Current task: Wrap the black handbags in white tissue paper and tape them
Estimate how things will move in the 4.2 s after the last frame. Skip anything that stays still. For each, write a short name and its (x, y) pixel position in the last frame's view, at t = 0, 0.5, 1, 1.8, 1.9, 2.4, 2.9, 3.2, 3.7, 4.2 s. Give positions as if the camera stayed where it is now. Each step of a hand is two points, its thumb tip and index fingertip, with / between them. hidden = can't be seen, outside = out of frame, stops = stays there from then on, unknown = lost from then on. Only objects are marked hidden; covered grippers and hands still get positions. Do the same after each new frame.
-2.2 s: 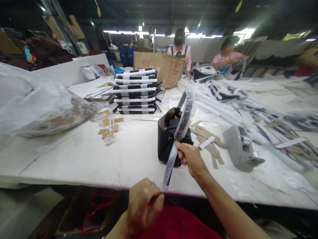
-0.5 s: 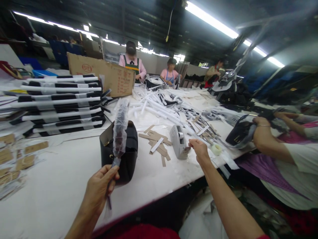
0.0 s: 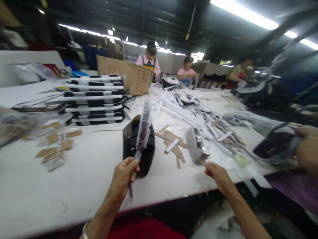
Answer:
black handbag with plastic-wrapped strap: (139, 146) (135, 142) (133, 142) (133, 145) (133, 145) (132, 145) (131, 143) (130, 144) (129, 144) (131, 145)
left hand: (141, 158)/(136, 165) (139, 160)/(136, 167) (136, 161)/(135, 168) (134, 163)/(136, 168) (134, 163)/(136, 168) (135, 163)/(136, 170) (135, 162)/(135, 171) (135, 165)/(134, 165) (134, 165)/(131, 167) (135, 164)/(136, 172)
right hand: (203, 162)/(206, 168) (136, 160)/(144, 167) (136, 158)/(143, 164) (138, 161)/(139, 167) (137, 160)/(140, 167) (138, 165)/(139, 169) (136, 163)/(139, 168) (138, 164)/(136, 157) (132, 165)/(130, 168) (137, 164)/(137, 166)

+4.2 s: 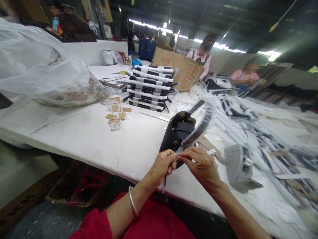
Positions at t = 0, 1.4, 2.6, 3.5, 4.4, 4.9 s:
black handbag with plastic-wrapped strap: (177, 135) (179, 141) (168, 161) (167, 146) (169, 152) (171, 151)
left hand: (178, 153)/(175, 160) (173, 199)/(169, 199) (182, 155)/(179, 153) (166, 147)/(161, 146) (154, 159)/(162, 154) (165, 162)/(171, 157)
right hand: (180, 155)/(177, 156) (183, 152)/(181, 160) (196, 162)/(191, 157) (187, 161)/(182, 159) (176, 165)/(167, 158) (183, 166)/(173, 159)

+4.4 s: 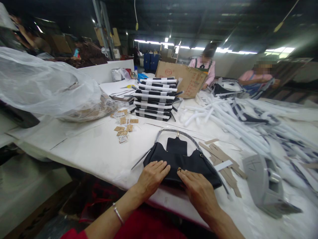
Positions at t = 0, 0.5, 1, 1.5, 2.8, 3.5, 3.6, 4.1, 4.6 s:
black handbag with plastic-wrapped strap: (179, 165) (180, 163) (179, 164) (179, 163) (177, 160) (174, 158) (169, 153) (165, 150) (167, 151)
left hand: (163, 172)/(171, 167) (175, 176)/(181, 170) (172, 178)/(176, 168) (175, 189)/(175, 167) (179, 169)/(179, 154) (176, 172)/(179, 156) (175, 161)/(177, 152) (151, 141)/(154, 139) (138, 126)/(139, 128)
right hand: (187, 180)/(177, 172) (195, 181)/(183, 172) (187, 186)/(184, 173) (179, 166)/(179, 166) (175, 169)/(173, 156) (149, 138)/(148, 139) (151, 133)/(150, 135) (154, 138)/(152, 138) (155, 137)/(153, 137)

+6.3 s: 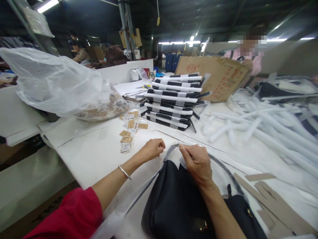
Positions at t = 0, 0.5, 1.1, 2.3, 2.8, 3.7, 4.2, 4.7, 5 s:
black handbag with plastic-wrapped strap: (186, 206) (187, 203) (186, 201) (177, 195) (177, 195) (177, 196) (180, 198) (180, 199) (187, 200)
brown paper hang tag with string: hidden hidden (185, 172) (172, 145) (165, 159) (164, 156) (153, 162) (148, 156) (147, 156)
left hand: (164, 152)/(166, 150) (173, 159)/(175, 154) (165, 152)/(162, 153) (160, 148)/(157, 148) (164, 148)/(162, 151) (161, 152)/(162, 153) (150, 160)/(145, 161) (145, 150)/(139, 152) (144, 152)/(142, 156)
right hand: (181, 149)/(179, 149) (174, 158)/(174, 166) (174, 154)/(174, 151) (183, 147)/(178, 145) (166, 154)/(166, 157) (168, 152)/(165, 151) (172, 155)/(168, 144) (163, 160)/(161, 164) (167, 156)/(165, 158)

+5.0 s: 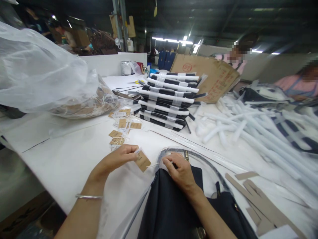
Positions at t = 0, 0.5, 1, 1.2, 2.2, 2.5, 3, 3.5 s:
black handbag with plastic-wrapped strap: (188, 209) (195, 228) outside outside (197, 235) (200, 235) outside outside
brown paper hang tag with string: (142, 161) (155, 159) stops
left hand: (139, 157)/(137, 161) (148, 153)/(150, 139) outside/(188, 212) outside/(190, 222) outside/(196, 235) outside/(193, 230) outside/(193, 212) outside/(208, 237)
right hand: (165, 160)/(162, 162) (177, 150)/(174, 150) outside/(203, 213) outside outside outside/(195, 218) outside/(192, 213) outside/(200, 220)

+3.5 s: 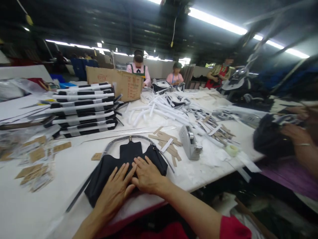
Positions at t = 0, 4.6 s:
left hand: (134, 184)/(136, 167) (134, 187)/(137, 175)
right hand: (130, 181)/(132, 165) (206, 182)/(209, 189)

